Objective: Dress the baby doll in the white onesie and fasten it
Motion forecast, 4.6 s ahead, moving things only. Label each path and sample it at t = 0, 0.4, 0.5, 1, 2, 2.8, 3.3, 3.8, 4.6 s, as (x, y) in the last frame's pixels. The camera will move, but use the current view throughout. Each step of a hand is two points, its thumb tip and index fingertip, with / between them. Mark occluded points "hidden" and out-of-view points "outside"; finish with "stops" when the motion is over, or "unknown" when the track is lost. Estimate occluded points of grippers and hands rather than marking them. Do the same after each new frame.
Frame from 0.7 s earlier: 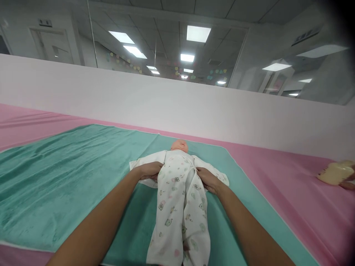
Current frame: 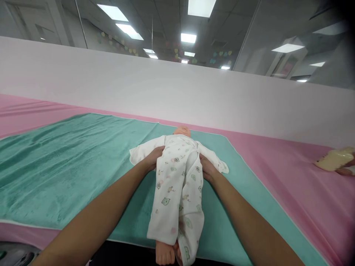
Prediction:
left hand: (172, 154)/(175, 152) (167, 147)/(166, 151) (169, 147)/(166, 150) (172, 146)/(170, 146) (173, 146)/(171, 147) (169, 142)/(166, 145) (167, 143)/(166, 141) (165, 144)/(165, 144) (160, 250)/(170, 232)
right hand: (191, 159)/(188, 152) (195, 159)/(193, 158) (194, 156)/(192, 154) (191, 145)/(192, 151) (176, 144)/(177, 145) (172, 143)/(176, 148) (188, 144)/(189, 147) (189, 142)/(191, 148) (167, 247)/(164, 244)

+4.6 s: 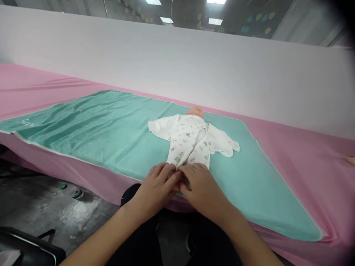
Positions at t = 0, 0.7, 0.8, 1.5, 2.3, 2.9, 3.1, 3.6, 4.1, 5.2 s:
white patterned baby onesie: (190, 140) (183, 146) (184, 146) (185, 147) (188, 151) (187, 149) stops
left hand: (175, 188)/(183, 178) (154, 179)/(157, 178) (153, 176)/(156, 175) (191, 197)/(194, 194) (188, 124)/(184, 120) unknown
right hand: (181, 185)/(178, 183) (182, 193)/(178, 188) (187, 195)/(186, 189) (204, 219)/(207, 225) (208, 133)/(207, 136) (197, 115)/(198, 118) (192, 117)/(197, 119) (187, 113)/(189, 114) (221, 134)/(226, 138) (201, 126)/(199, 128)

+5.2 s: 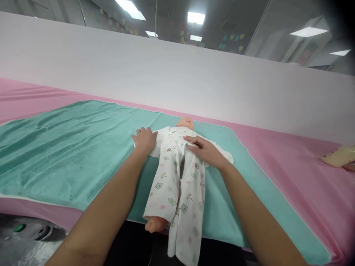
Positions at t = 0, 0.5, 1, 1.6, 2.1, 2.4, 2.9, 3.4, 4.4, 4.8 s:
left hand: (156, 132)/(150, 132) (147, 134)/(146, 134) (165, 133)/(168, 132) (163, 138)/(165, 138) (157, 136)/(160, 132) (151, 131)/(145, 136) (150, 124)/(149, 127) (184, 147)/(190, 144) (182, 152)/(187, 148) (164, 165)/(163, 155)
right hand: (194, 143)/(192, 145) (197, 143)/(196, 146) (172, 133)/(179, 132) (170, 129)/(174, 130) (193, 138)/(191, 133) (212, 146)/(209, 149) (204, 159)/(214, 164) (202, 148)/(200, 154) (192, 127)/(191, 126) (197, 159)/(193, 154)

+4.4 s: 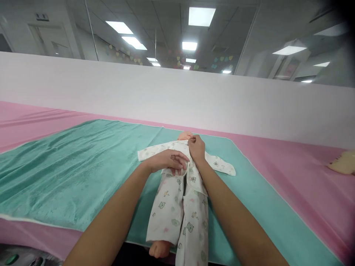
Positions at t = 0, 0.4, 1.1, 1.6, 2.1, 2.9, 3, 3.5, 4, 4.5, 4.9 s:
left hand: (183, 166)/(188, 162) (167, 180)/(166, 170) (176, 147)/(177, 148) (187, 142)/(187, 144) (185, 140)/(183, 142) (187, 137)/(187, 139) (187, 138)/(187, 139) (189, 136)/(185, 140) (186, 140)/(186, 137) (186, 141)/(185, 140) (186, 142)/(185, 140)
right hand: (192, 141)/(190, 140) (198, 172)/(194, 167) (201, 165)/(197, 164) (190, 151)/(191, 152) (188, 142)/(191, 146) (190, 137)/(189, 141) (190, 137)/(189, 140) (188, 140)/(186, 141) (189, 143)/(191, 142) (188, 144)/(189, 143) (189, 144)/(188, 146)

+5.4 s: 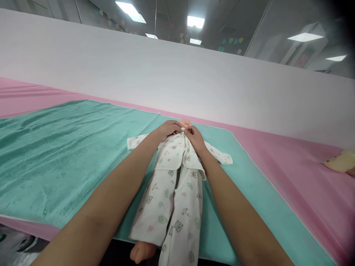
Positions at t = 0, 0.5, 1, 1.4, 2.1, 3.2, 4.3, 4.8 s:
left hand: (183, 132)/(182, 129) (181, 128)/(183, 128) (183, 138)/(185, 139) (185, 138)/(183, 140) (184, 137)/(181, 142) (182, 136)/(179, 142) (183, 141)/(182, 143) (186, 153)/(184, 153)
right hand: (185, 130)/(185, 131) (185, 135)/(184, 129) (187, 141)/(187, 141) (190, 140)/(188, 139) (190, 140)/(188, 139) (187, 142)/(186, 137) (185, 154)/(187, 141) (191, 154)/(190, 155)

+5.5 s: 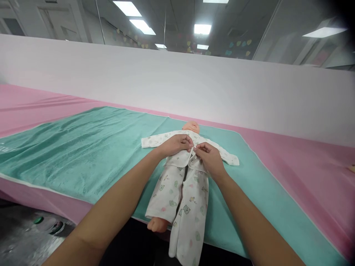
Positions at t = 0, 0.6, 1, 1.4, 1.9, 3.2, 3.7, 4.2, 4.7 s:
left hand: (192, 146)/(193, 147) (191, 145)/(195, 144) (193, 144)/(196, 143) (192, 144)/(196, 143) (192, 146)/(193, 145) (190, 147)/(190, 143) (188, 146)/(192, 142) (184, 145)/(187, 150) (182, 145)/(188, 148)
right hand: (196, 148)/(196, 151) (196, 147)/(195, 149) (195, 148)/(196, 150) (194, 149)/(193, 150) (193, 150)/(195, 148) (194, 148)/(194, 147) (196, 148)/(193, 147) (192, 155)/(187, 155) (203, 160)/(197, 159)

